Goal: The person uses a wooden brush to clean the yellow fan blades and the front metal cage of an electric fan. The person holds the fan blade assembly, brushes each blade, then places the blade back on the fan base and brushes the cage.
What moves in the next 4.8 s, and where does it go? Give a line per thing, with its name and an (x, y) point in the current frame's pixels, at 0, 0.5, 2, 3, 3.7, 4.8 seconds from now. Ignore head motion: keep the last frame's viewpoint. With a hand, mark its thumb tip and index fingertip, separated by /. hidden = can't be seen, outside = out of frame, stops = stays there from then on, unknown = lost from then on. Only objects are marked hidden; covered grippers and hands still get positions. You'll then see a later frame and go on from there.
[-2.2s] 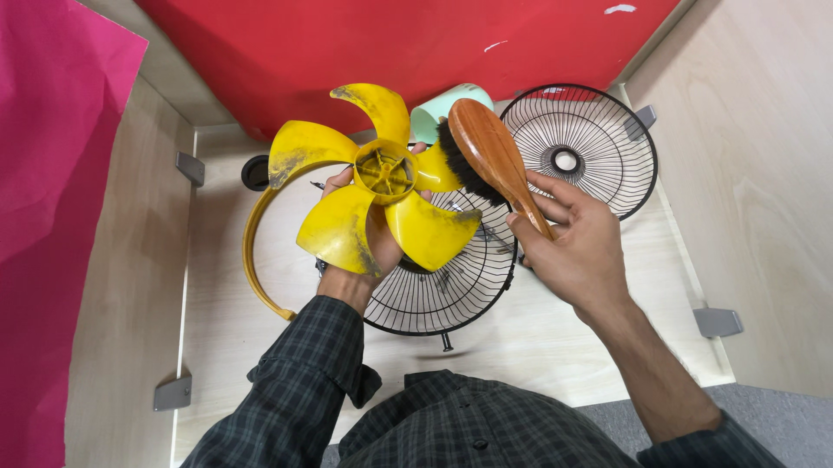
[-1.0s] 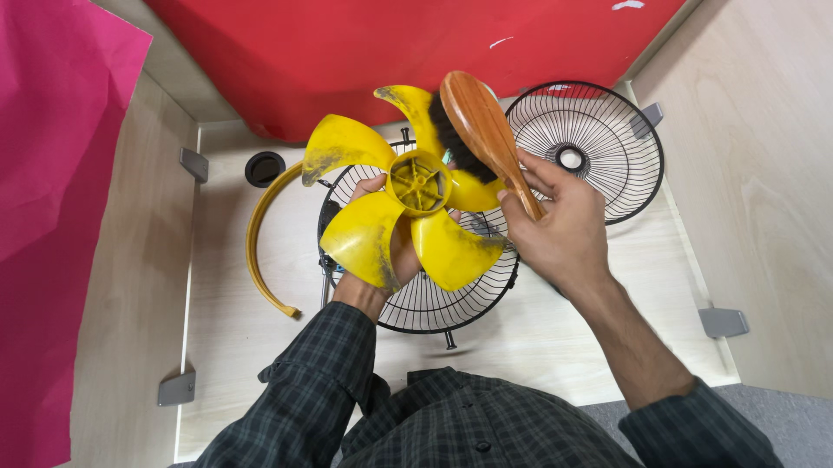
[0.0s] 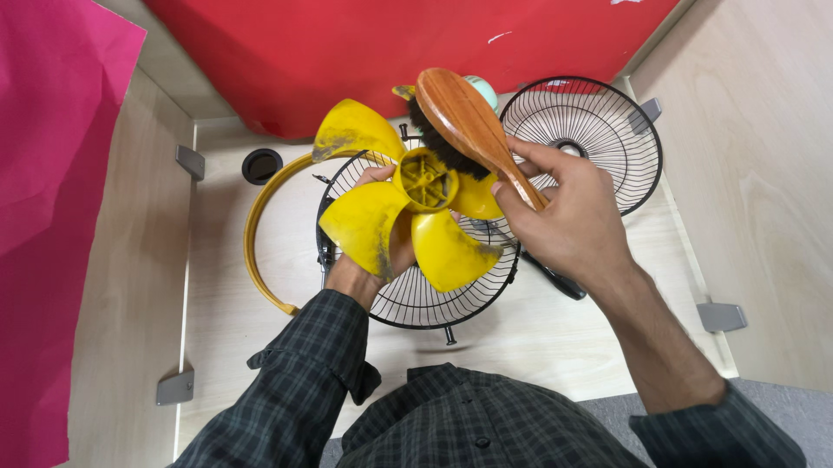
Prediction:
yellow five-blade fan propeller: (426, 179) (427, 181) (351, 141) (342, 137) (343, 132) (331, 133)
wooden brush with black bristles: (474, 134) (460, 117) (454, 169) (466, 176) (424, 189) (468, 175)
left hand: (388, 165)/(436, 165) (389, 168)/(442, 163) (319, 142)/(358, 114) (306, 139)/(341, 112) (308, 141)/(345, 117) (295, 138)/(328, 108)
right hand: (501, 187)/(502, 135) (489, 175)/(486, 124) (486, 231)/(494, 179) (497, 227)/(504, 200) (459, 244)/(467, 204) (502, 228)/(509, 201)

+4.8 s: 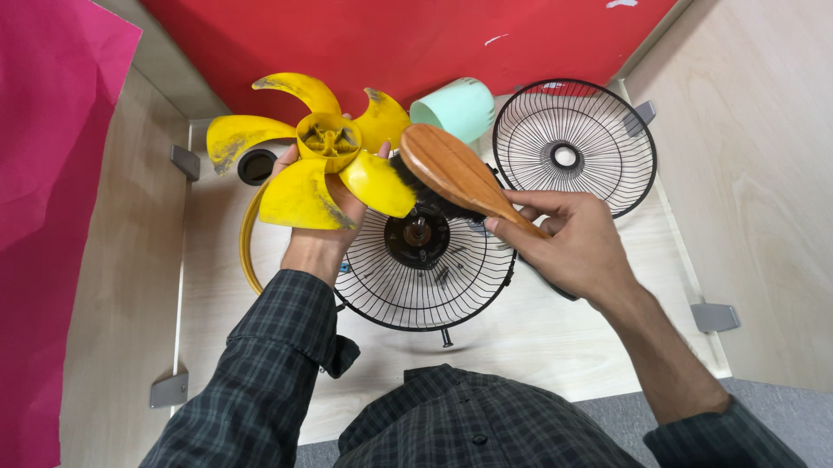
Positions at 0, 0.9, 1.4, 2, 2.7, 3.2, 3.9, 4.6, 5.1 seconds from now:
yellow five-blade fan propeller: (328, 140) (373, 143) (334, 129) (375, 144) (382, 146) (336, 124) (350, 135) (380, 143) (381, 154)
wooden brush with black bristles: (463, 179) (385, 178) (416, 212) (374, 188) (367, 189) (403, 215) (394, 213) (371, 201) (422, 173)
left hand: (292, 146)/(324, 116) (376, 147)/(384, 128) (295, 131)/(339, 109) (382, 149)/(392, 130) (373, 154)/(401, 137) (303, 123)/(345, 108) (314, 137)/(362, 120) (347, 148)/(394, 134) (340, 144)/(374, 134)
right hand: (499, 232)/(505, 205) (424, 237)/(422, 205) (460, 261)/(455, 225) (423, 246)/(424, 207) (418, 247)/(415, 206) (453, 267)/(445, 229) (444, 263)/(439, 227) (426, 253)/(422, 217) (471, 219)/(467, 193)

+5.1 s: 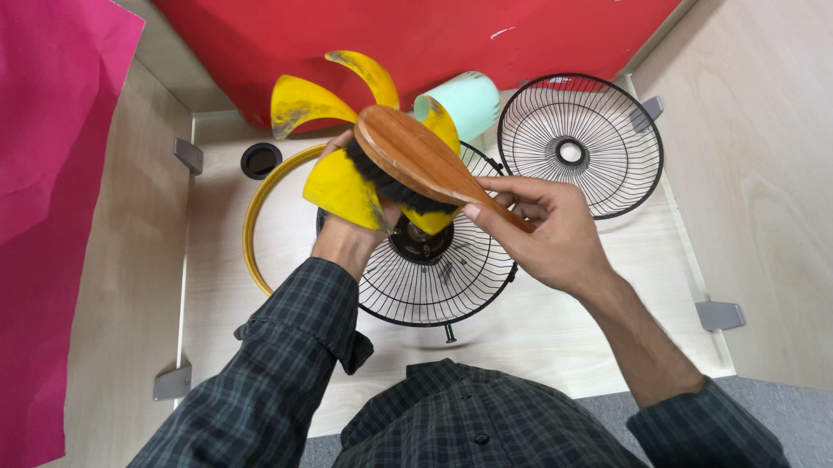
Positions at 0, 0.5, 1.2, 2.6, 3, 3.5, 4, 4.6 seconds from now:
yellow five-blade fan propeller: (384, 146) (406, 157) (402, 158) (420, 171) (420, 167) (421, 169) (430, 182) (364, 143)
wooden brush with black bristles: (427, 165) (384, 115) (372, 131) (466, 96) (447, 107) (454, 97) (457, 90) (454, 138)
left hand: (343, 134)/(378, 124) (403, 147)/(428, 138) (393, 145)/(422, 139) (380, 159)/(428, 145) (379, 155)/(421, 147) (381, 155)/(424, 148) (389, 168)/(441, 157) (320, 134)/(363, 122)
right hand: (475, 214)/(472, 187) (425, 172)/(428, 137) (425, 188)/(424, 151) (493, 147)/(505, 117) (478, 165)/(485, 130) (484, 148)/(490, 120) (483, 140)/(488, 115) (485, 194)/(489, 166)

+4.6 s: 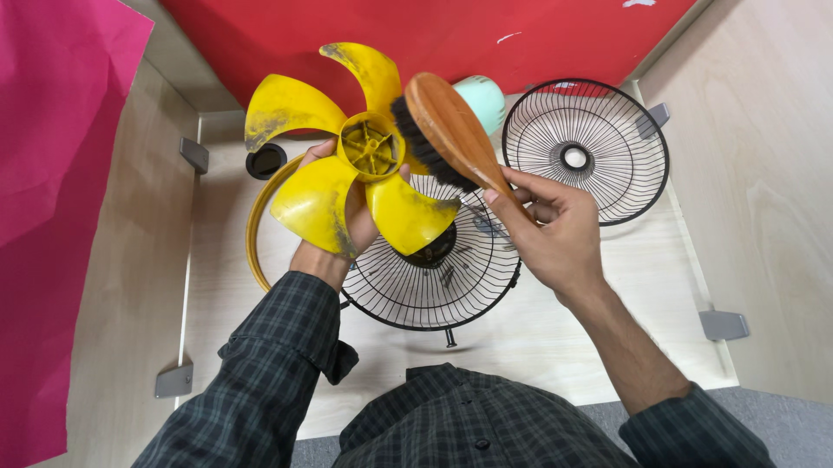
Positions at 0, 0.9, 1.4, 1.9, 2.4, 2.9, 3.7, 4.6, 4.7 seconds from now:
yellow five-blade fan propeller: (371, 146) (413, 104) (438, 130) (433, 124) (381, 111) (368, 104) (358, 97) (336, 96) (340, 103)
wooden brush with black bristles: (461, 142) (549, 144) (562, 139) (542, 153) (556, 146) (445, 159) (429, 164) (436, 193) (451, 182)
left hand: (328, 136)/(370, 125) (407, 104)/(394, 74) (406, 93)/(377, 90) (328, 123)/(415, 132) (393, 181)/(387, 125) (372, 120)/(399, 115) (358, 103)/(400, 106) (325, 95)/(377, 103) (330, 106)/(369, 110)
right hand: (491, 198)/(496, 170) (519, 156)/(517, 186) (497, 181)/(527, 172) (505, 172)/(515, 163) (568, 137)/(534, 174) (456, 205)/(465, 205) (450, 217)/(455, 194) (461, 242)/(466, 235) (480, 230)/(483, 227)

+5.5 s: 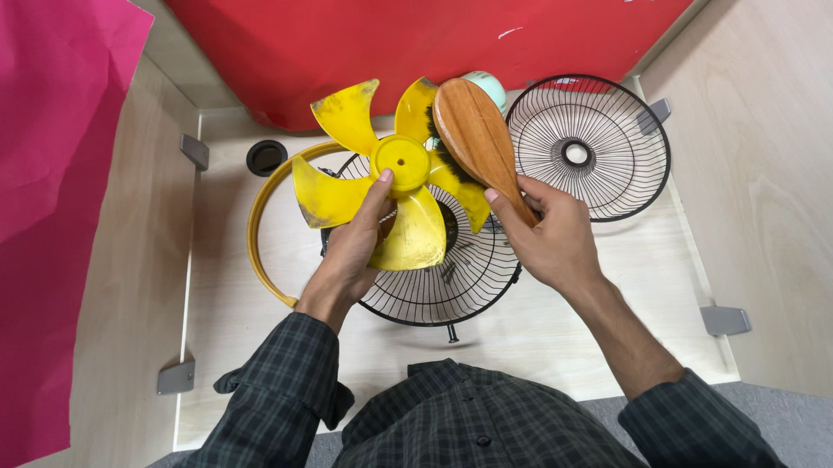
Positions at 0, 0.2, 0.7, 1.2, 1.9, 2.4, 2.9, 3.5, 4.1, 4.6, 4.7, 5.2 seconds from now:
yellow five-blade fan propeller: (400, 164) (385, 156) (371, 146) (381, 154) (379, 152) (351, 133) (364, 135) (375, 136) (348, 119) (337, 105) (321, 93) (350, 111)
wooden brush with black bristles: (483, 149) (480, 153) (480, 169) (478, 152) (472, 148) (469, 160) (453, 157) (456, 148) (453, 150) (429, 150) (449, 141) (520, 143)
left hand: (384, 178)/(402, 184) (374, 168)/(397, 174) (359, 159)/(377, 164) (372, 168)/(390, 176) (372, 164)/(389, 169) (345, 145)/(362, 147) (355, 147)/(373, 152) (364, 149)/(382, 156) (314, 135)/(363, 137) (307, 137)/(364, 144) (294, 124)/(366, 127) (350, 130)/(350, 129)
right hand: (493, 198)/(497, 188) (491, 205)/(496, 188) (493, 219)/(501, 206) (495, 193)/(487, 198) (486, 191)/(486, 191) (486, 200)/(495, 203) (473, 204)/(484, 193) (475, 194)/(484, 188) (488, 196)/(476, 221) (465, 206)/(458, 211) (486, 187)/(472, 210) (532, 164)/(517, 197)

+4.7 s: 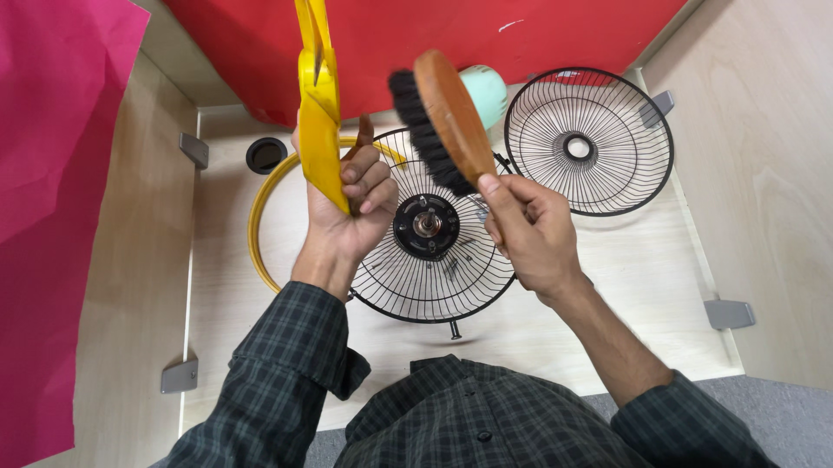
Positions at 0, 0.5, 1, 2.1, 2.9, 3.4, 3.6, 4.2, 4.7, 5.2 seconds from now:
yellow five-blade fan propeller: (319, 85) (349, 104) (354, 81) (394, 142) (426, 203) (433, 205) (435, 204) (435, 209) stops
wooden brush with black bristles: (450, 134) (523, 136) (408, 134) (587, 165) (567, 177) stops
left hand: (291, 117)/(365, 120) (349, 123)/(349, 121) (411, 136)/(362, 88) (382, 152)/(396, 157) (416, 216)/(414, 219) (422, 225)/(418, 222) (425, 224)/(420, 223) (422, 225)/(426, 229) (417, 227)/(420, 226) (401, 220)/(362, 215)
right hand: (488, 181)/(473, 205) (535, 158)/(519, 191) (447, 196)/(429, 199) (587, 176)/(581, 205) (495, 186)/(502, 198) (486, 202)/(511, 170) (490, 210)/(518, 165) (490, 217)/(516, 171) (481, 221)/(505, 174) (459, 209)/(463, 187)

